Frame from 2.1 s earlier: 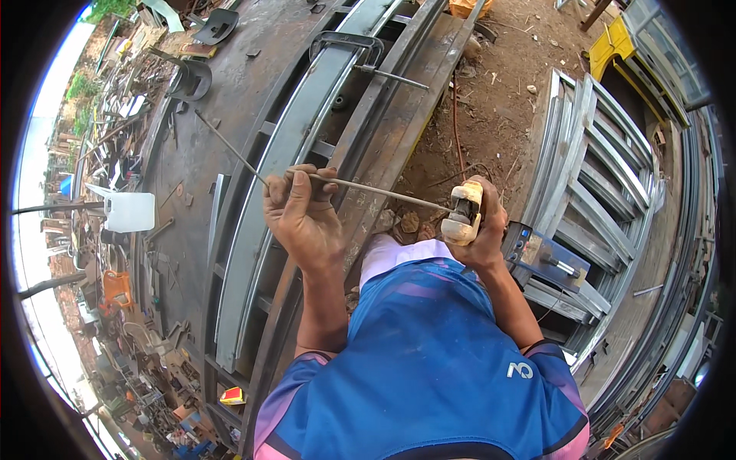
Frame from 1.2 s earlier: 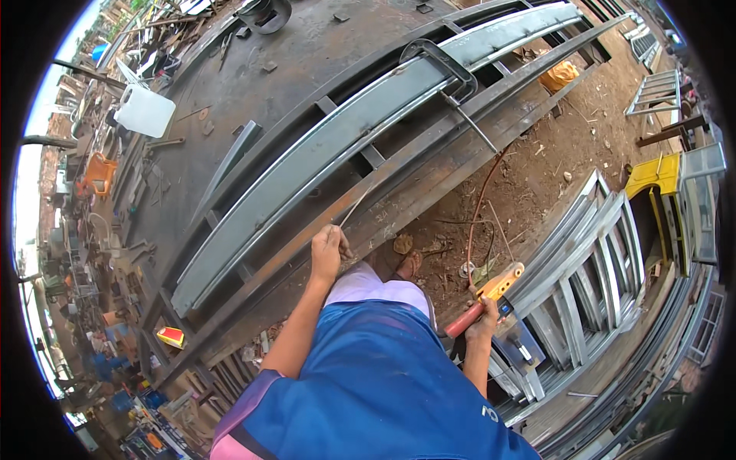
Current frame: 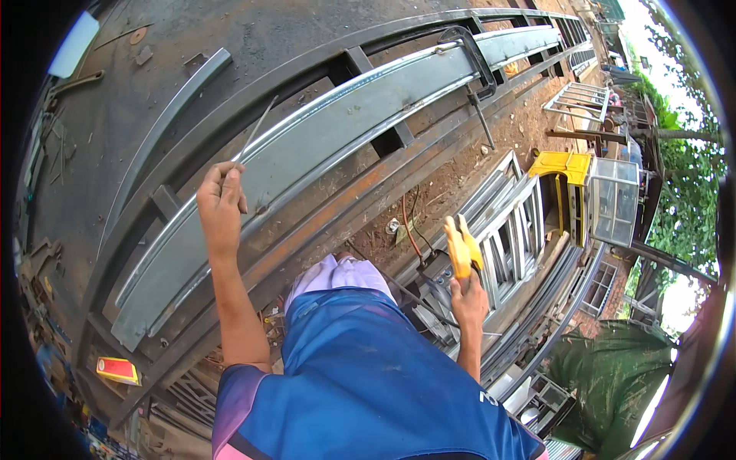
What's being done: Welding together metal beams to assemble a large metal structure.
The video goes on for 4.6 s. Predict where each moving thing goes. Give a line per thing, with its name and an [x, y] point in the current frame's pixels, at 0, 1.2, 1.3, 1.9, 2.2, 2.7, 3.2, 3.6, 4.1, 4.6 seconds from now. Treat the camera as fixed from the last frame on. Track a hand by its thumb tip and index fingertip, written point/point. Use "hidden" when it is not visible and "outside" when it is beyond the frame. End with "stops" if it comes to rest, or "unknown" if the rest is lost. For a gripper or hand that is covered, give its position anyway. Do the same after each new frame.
yellow and red electrode holder: [465, 258] [483, 245] [486, 246] [452, 219] [477, 202] [506, 173] [446, 126] [397, 107] [385, 105] [366, 107]
thin metal filler rod: [256, 130] [319, 201] [325, 201] [231, 213] [280, 146] [312, 112] stops
welding electrode: hidden [456, 187] [462, 185] [406, 148] [427, 127] [462, 97] [385, 75] [340, 83] [330, 88] [318, 94]
left hand: [235, 170]/[244, 171] [305, 224]/[302, 218] [302, 223]/[299, 217] [213, 233]/[214, 227] [253, 165]/[253, 161] [287, 120]/[287, 117] [292, 120]/[294, 114] stops
right hand: [453, 280]/[470, 270] [473, 268]/[468, 265] [474, 267]/[469, 263] [437, 257]/[446, 240] [458, 249]/[486, 224] [486, 216]/[510, 197] [434, 180]/[461, 153] [402, 152]/[427, 120] [393, 150]/[416, 118] [373, 155]/[394, 122]

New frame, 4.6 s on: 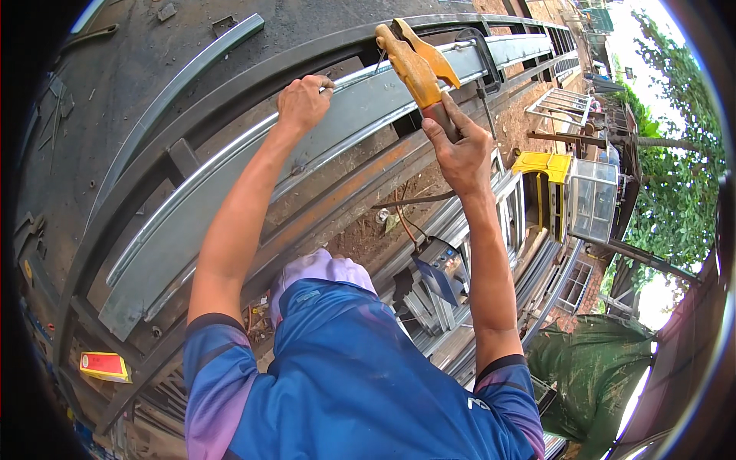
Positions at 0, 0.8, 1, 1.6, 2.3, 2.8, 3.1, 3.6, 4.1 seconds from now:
thin metal filler rod: [347, 82] [344, 85] [349, 83] [340, 84] [331, 84] [348, 81] stops
left hand: [330, 93]/[331, 85] [326, 92]/[324, 87] [327, 91]/[322, 87] [325, 92]/[320, 89] [319, 91]/[315, 87] [328, 90]/[322, 89] [329, 89]/[326, 84] [330, 88]/[325, 88] [330, 90]/[327, 90]

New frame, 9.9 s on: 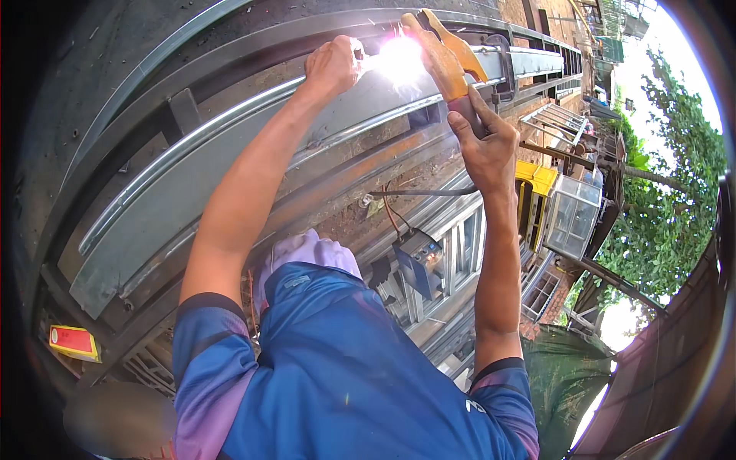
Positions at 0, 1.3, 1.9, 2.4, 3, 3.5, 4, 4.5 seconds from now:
yellow and red electrode holder: [447, 69] [457, 65] [451, 69] [451, 69] [452, 70] [520, 192] [474, 261] [444, 301]
thin metal filler rod: hidden hidden hidden [378, 59] hidden hidden hidden [386, 42]
welding electrode: hidden hidden hidden [407, 44] [481, 91] [525, 130] [482, 209] [457, 254]
left hand: [357, 64]/[357, 58] [368, 56]/[364, 48] [360, 60]/[355, 58] [362, 66]/[357, 61] [355, 63]/[353, 62] [418, 55]/[411, 52] [397, 32]/[390, 30] [380, 18]/[368, 14]
right hand: [452, 116]/[471, 91] [455, 114]/[471, 91] [453, 116]/[471, 92] [456, 116]/[474, 91] [456, 123]/[471, 94] [516, 213]/[502, 206] [472, 280]/[461, 267] [440, 315]/[430, 305]

